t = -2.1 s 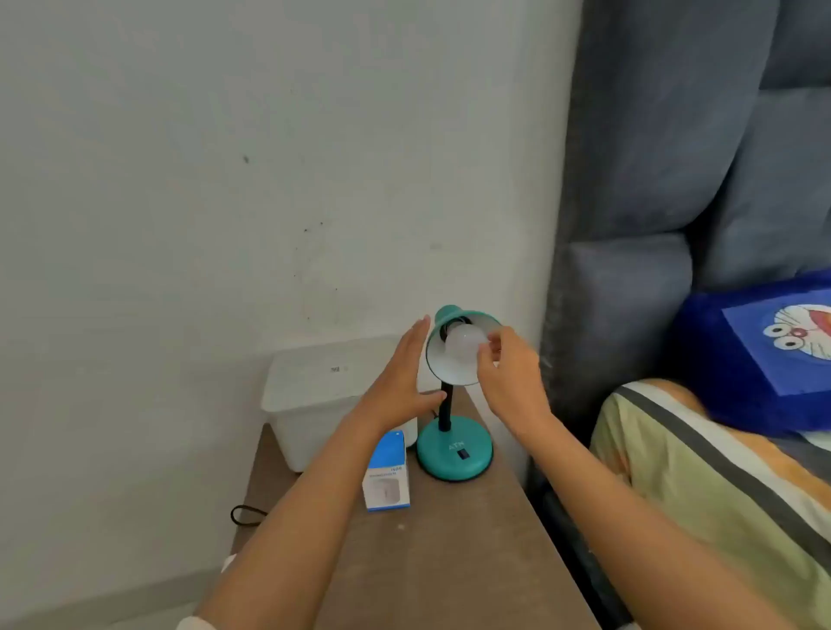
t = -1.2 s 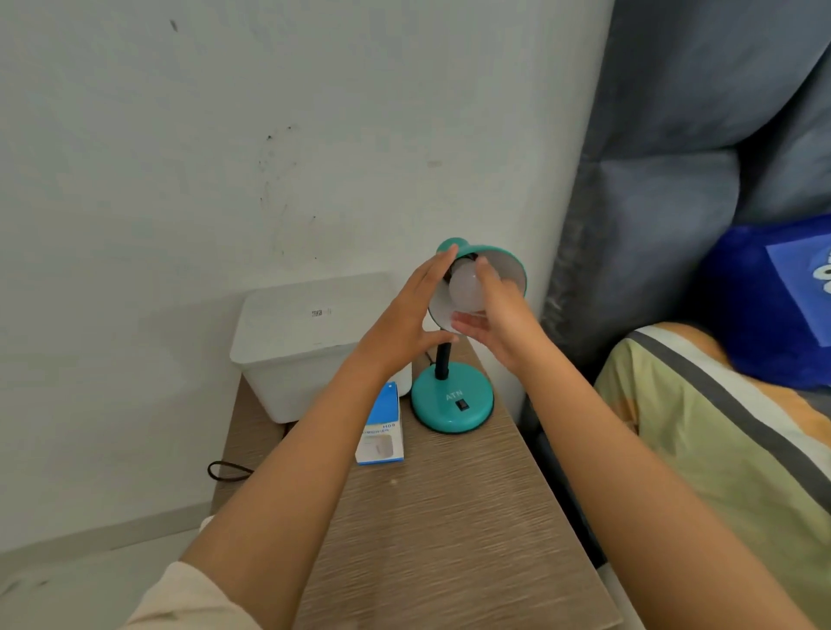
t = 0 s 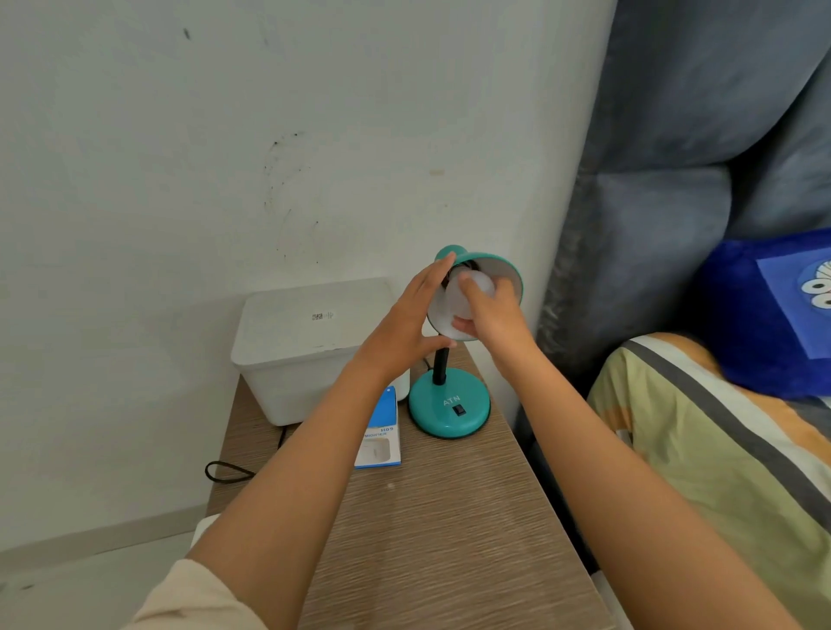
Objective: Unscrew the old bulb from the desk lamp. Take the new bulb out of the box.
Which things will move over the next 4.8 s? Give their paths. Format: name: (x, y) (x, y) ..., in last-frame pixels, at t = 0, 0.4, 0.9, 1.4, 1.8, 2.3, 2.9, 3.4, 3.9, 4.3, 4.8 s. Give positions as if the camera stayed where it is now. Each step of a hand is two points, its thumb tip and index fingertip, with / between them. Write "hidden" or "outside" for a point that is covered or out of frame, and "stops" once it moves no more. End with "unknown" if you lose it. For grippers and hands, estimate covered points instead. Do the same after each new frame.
white light bulb: (470, 292) (472, 293) (475, 294) (479, 296) (484, 355) (434, 456) (410, 441) (388, 457) stops
blue and white bulb box: (382, 431) (382, 431) (382, 431) (382, 431) (382, 431) (372, 425) (364, 429) (360, 434) (360, 441) (363, 451) (358, 455)
left hand: (455, 342)/(449, 257) (456, 343)/(450, 256) (454, 344)/(450, 258) (455, 341)/(447, 254) (431, 338)/(408, 275) (393, 438)/(359, 391) (386, 441)/(339, 387) (379, 446)/(338, 392) (384, 447)/(341, 392) (380, 465)/(324, 394) (373, 462)/(317, 395)
right hand: (457, 276)/(480, 271) (460, 274)/(483, 275) (459, 278)/(482, 281) (463, 315)/(481, 265) (456, 352)/(489, 306) (424, 464)/(449, 425) (402, 451)/(433, 417) (353, 431)/(350, 400) (351, 379)/(349, 376) (356, 363)/(367, 356) (336, 449)/(348, 441)

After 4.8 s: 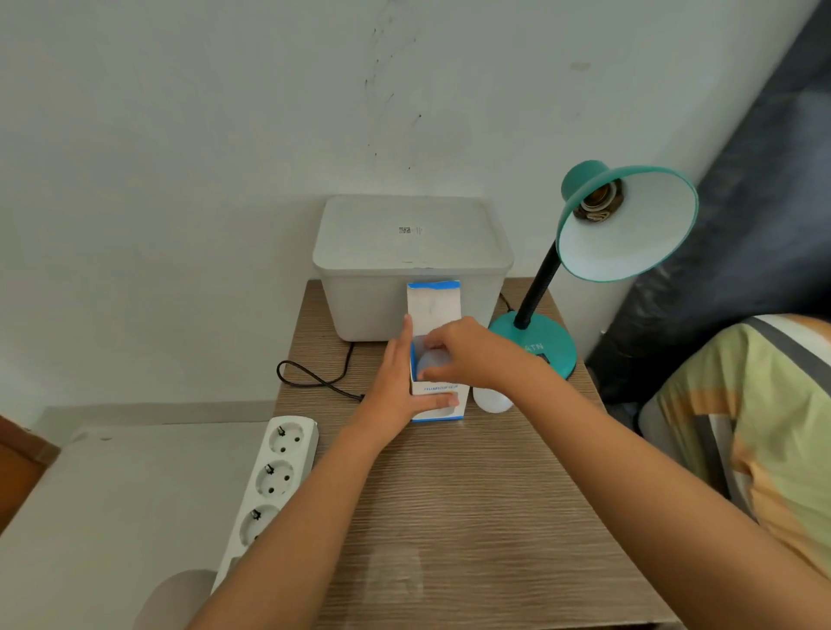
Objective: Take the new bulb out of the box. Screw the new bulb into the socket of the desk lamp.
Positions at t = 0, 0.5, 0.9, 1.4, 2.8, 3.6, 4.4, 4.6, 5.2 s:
white light bulb: (434, 362) (447, 356) (455, 358) (500, 338) (494, 337) (482, 337) (670, 271) (689, 226) (671, 201)
blue and white bulb box: (439, 383) (444, 384) (443, 386) (446, 380) (440, 373) (441, 366) (467, 389) stops
left hand: (459, 394)/(404, 312) (467, 394)/(411, 311) (464, 394)/(408, 313) (465, 394)/(412, 311) (456, 394)/(412, 328) (458, 381)/(412, 311) (555, 319)/(537, 208) (606, 307)/(616, 161) (599, 280)/(627, 163)
right hand: (423, 372)/(433, 367) (430, 369)/(427, 334) (432, 373)/(441, 339) (482, 341)/(488, 314) (472, 335)/(482, 316) (463, 340)/(478, 309) (606, 290)/(643, 240) (624, 244)/(664, 207) (636, 193)/(655, 191)

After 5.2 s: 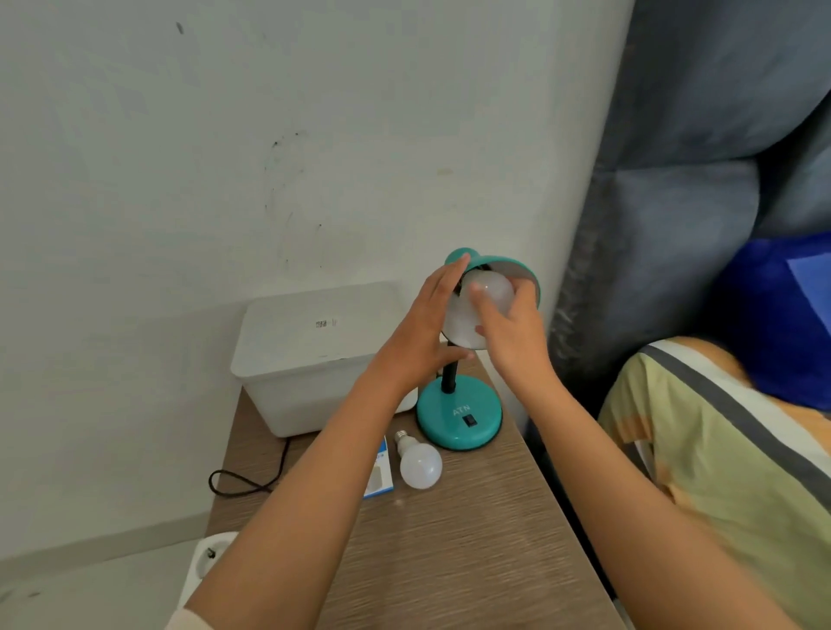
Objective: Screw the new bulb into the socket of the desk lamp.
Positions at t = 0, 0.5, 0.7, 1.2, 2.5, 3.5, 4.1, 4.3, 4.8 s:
right hand: (476, 282)/(498, 273) (469, 283)/(492, 284) (472, 293)/(499, 287) (461, 308)/(498, 264) (462, 300)/(499, 275) (467, 288)/(495, 285) (461, 303)/(500, 269) stops

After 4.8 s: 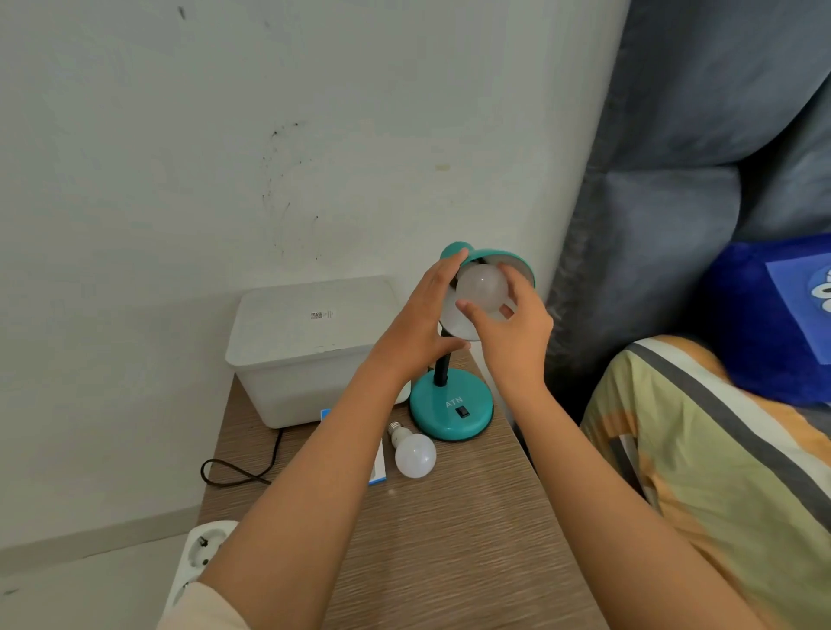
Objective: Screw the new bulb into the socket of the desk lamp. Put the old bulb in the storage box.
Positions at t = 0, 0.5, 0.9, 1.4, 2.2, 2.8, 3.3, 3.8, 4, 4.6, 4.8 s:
white storage box lid: (319, 317) (319, 317) (319, 317) (319, 317) (323, 318) (321, 315) (320, 313) (320, 312) (316, 300) (285, 351) (320, 441)
left hand: (472, 343)/(463, 252) (445, 331)/(456, 250) (359, 346)/(339, 308) (248, 315)/(231, 318) (247, 328)/(228, 319) (273, 352)/(241, 333) (272, 346)/(247, 329) (276, 346)/(253, 318) (272, 344)/(246, 309) (220, 443)/(166, 370) (258, 571)/(193, 479)
right hand: (462, 298)/(498, 259) (486, 311)/(497, 269) (388, 365)/(401, 334) (379, 318)/(397, 314) (389, 315)/(408, 296) (376, 337)/(403, 304) (379, 327)/(401, 301) (387, 304)/(405, 286) (384, 294)/(405, 273) (382, 353)/(409, 316) (415, 451)/(440, 401)

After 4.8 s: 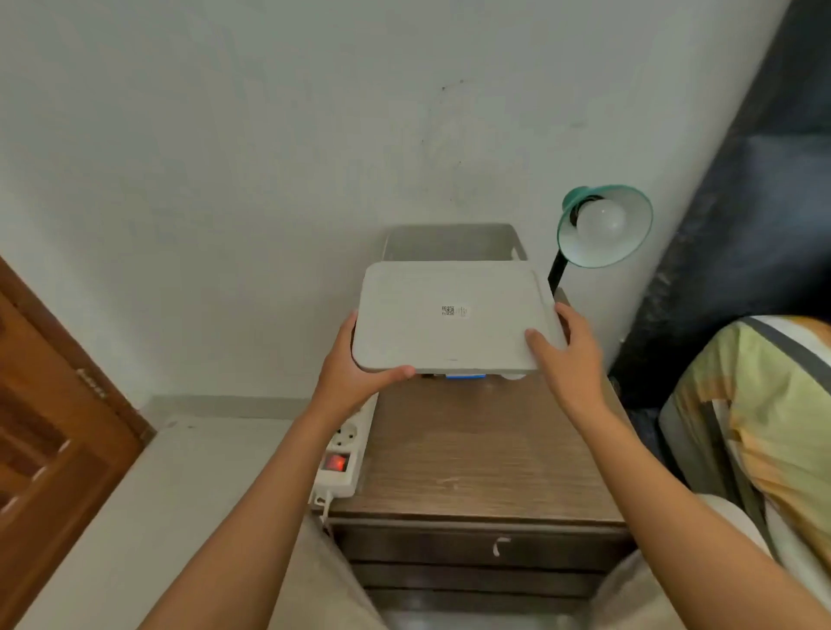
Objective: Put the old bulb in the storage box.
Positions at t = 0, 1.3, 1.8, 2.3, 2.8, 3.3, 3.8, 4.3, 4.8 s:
white light bulb: (514, 375) (514, 375) (506, 356) (496, 259) (464, 256) (463, 248) stops
white storage box lid: (454, 313) (480, 453) (482, 457) (482, 457) (482, 457) (482, 457) (482, 457) (480, 447) (481, 450)
left hand: (417, 368)/(380, 308) (417, 342)/(388, 329) (437, 259)/(389, 244) (436, 257)/(385, 240) (432, 259)/(382, 243) (431, 261)/(383, 244) (428, 256)/(386, 244) (437, 408)/(400, 384) (434, 447)/(394, 418)
right hand: (528, 327)/(552, 299) (541, 407)/(555, 394) (495, 357)/(516, 347) (480, 262)/(503, 239) (457, 265)/(468, 245) (469, 246)/(474, 231) (478, 243)/(486, 231) (540, 419)/(557, 401) (551, 462)/(575, 436)

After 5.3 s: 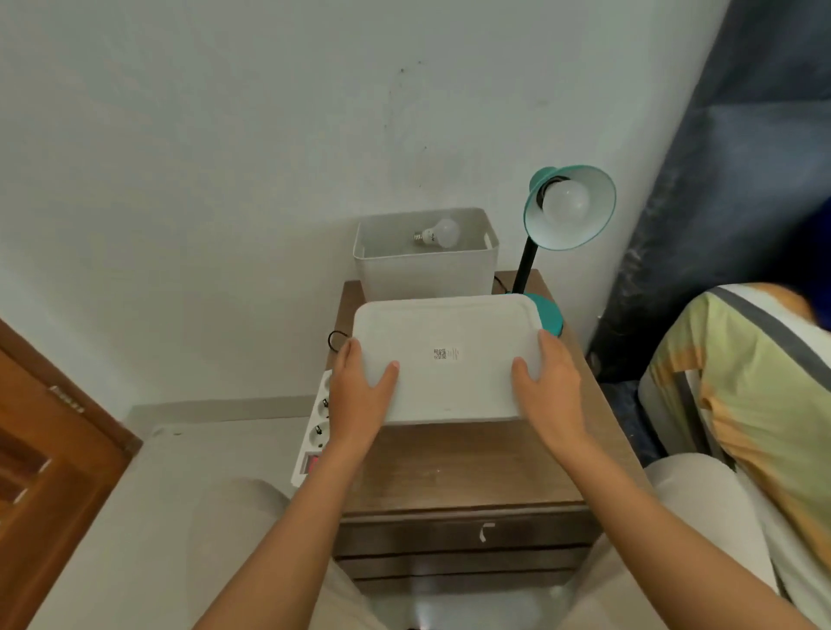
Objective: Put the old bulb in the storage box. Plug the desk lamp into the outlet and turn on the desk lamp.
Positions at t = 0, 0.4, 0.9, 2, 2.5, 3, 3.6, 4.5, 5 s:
white storage box lid: (447, 356) (425, 251) (425, 233) stops
black plug with cord: (404, 363) (404, 363) (404, 363) (404, 363) (393, 360) (350, 351) (334, 380) (338, 379) (341, 378)
left hand: (392, 359)/(357, 336) (377, 249)/(355, 241) (383, 232)/(372, 238) (330, 290)/(311, 280) (350, 385)/(319, 364) (349, 385)/(320, 365) (354, 389)/(330, 374) (414, 275)/(399, 264) (530, 319)/(506, 303)
right hand: (518, 357)/(543, 328) (486, 249)/(495, 239) (477, 227)/(483, 232) (395, 287)/(396, 272) (394, 362)/(392, 355) (348, 342)/(351, 333) (338, 381)/(337, 376) (458, 282)/(463, 265) (534, 316)/(548, 300)

